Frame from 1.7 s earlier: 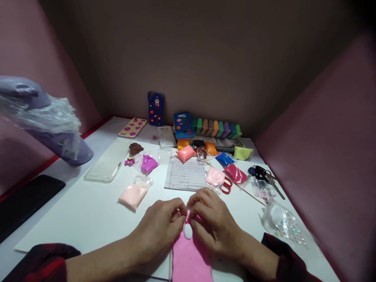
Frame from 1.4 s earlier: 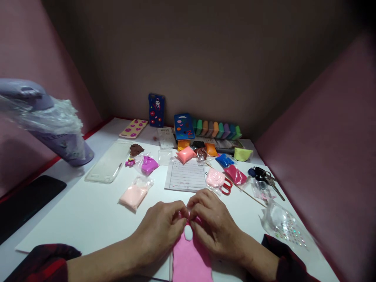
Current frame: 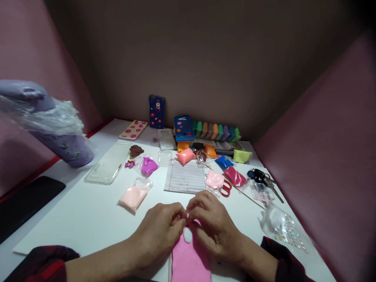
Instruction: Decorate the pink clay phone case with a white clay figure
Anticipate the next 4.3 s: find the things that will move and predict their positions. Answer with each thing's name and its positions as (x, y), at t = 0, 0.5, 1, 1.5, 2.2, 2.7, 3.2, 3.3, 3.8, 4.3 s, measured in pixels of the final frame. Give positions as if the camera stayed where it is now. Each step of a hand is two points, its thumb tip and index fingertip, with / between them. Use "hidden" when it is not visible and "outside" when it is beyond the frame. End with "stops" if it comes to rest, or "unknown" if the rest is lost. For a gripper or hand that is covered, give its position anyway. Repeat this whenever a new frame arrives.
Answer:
blue sculpting tool: (218, 237) (218, 237) (218, 237) (218, 237) (218, 237) (218, 237) (218, 240) (214, 238) (224, 215) (198, 206)
left hand: (183, 218)/(182, 229) (181, 219)/(183, 228) (180, 220)/(183, 228) (180, 215)/(181, 222) (180, 211)/(179, 222) (179, 212)/(178, 221) (178, 213)/(178, 221) (177, 213)/(178, 221) (179, 214)/(178, 222) (180, 211)/(181, 218)
right hand: (197, 223)/(189, 224) (198, 223)/(191, 225) (199, 225)/(193, 228) (219, 196)/(213, 195) (242, 189)/(238, 190) (234, 183)/(230, 186) (226, 234)/(218, 240) (224, 234)/(220, 242) (217, 212)/(215, 215) (194, 213)/(193, 213)

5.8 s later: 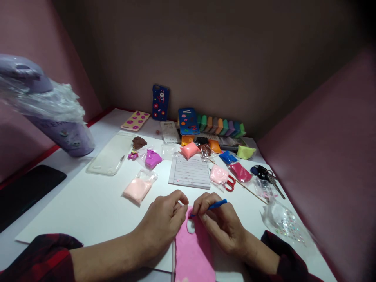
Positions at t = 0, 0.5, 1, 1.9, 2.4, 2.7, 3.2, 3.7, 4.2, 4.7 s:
right hand: (205, 214)/(202, 214) (203, 216)/(199, 215) (207, 213)/(204, 213) (203, 218)/(198, 215) (201, 218)/(196, 213) (201, 218)/(194, 212) (203, 218)/(197, 212) (203, 216)/(197, 212) (205, 215)/(199, 211) (202, 218)/(196, 213)

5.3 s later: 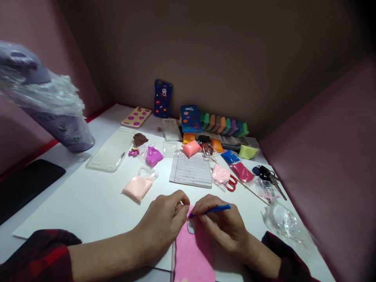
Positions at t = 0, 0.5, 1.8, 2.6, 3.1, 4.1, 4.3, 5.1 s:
blue sculpting tool: (211, 210) (215, 206) (215, 207) (215, 207) (212, 201) (212, 203) (211, 203) (211, 206)
left hand: (187, 206)/(188, 215) (187, 206)/(188, 215) (187, 207)/(188, 215) (188, 207)/(188, 215) (186, 208)/(188, 218) (183, 214)/(191, 221) (183, 214)/(191, 223) (184, 212)/(188, 220)
right hand: (203, 218)/(197, 214) (207, 212)/(202, 209) (206, 214)/(198, 214) (206, 215)/(198, 215) (205, 207)/(201, 207) (206, 210)/(199, 210) (205, 210)/(199, 210) (206, 213)/(198, 212)

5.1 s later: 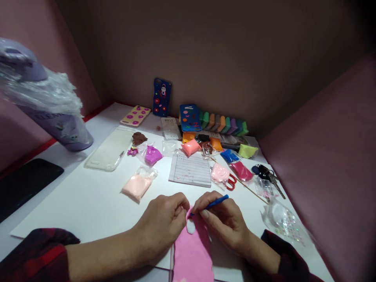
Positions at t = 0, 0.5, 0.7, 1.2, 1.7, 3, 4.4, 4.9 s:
blue sculpting tool: (210, 205) (210, 206) (210, 206) (209, 207) (212, 204) (219, 201) (215, 204) (215, 203)
right hand: (205, 212)/(197, 211) (204, 212)/(196, 212) (204, 213)/(196, 212) (203, 212)/(197, 211) (206, 210)/(200, 209) (211, 206)/(206, 205) (205, 211)/(200, 213) (205, 210)/(200, 212)

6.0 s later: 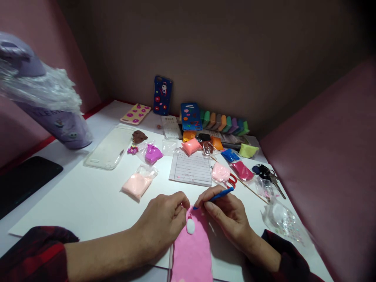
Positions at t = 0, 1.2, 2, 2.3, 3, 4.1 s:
blue sculpting tool: (214, 198) (212, 202) (215, 200) (213, 202) (222, 190) (233, 225)
left hand: (183, 211)/(187, 218) (184, 211)/(187, 218) (184, 210)/(187, 218) (184, 209)/(187, 218) (185, 205)/(187, 212) (180, 204)/(174, 215)
right hand: (207, 203)/(203, 203) (206, 208)/(200, 208) (208, 205)/(203, 206) (206, 207)/(201, 207) (214, 194)/(215, 192) (224, 225)/(214, 223)

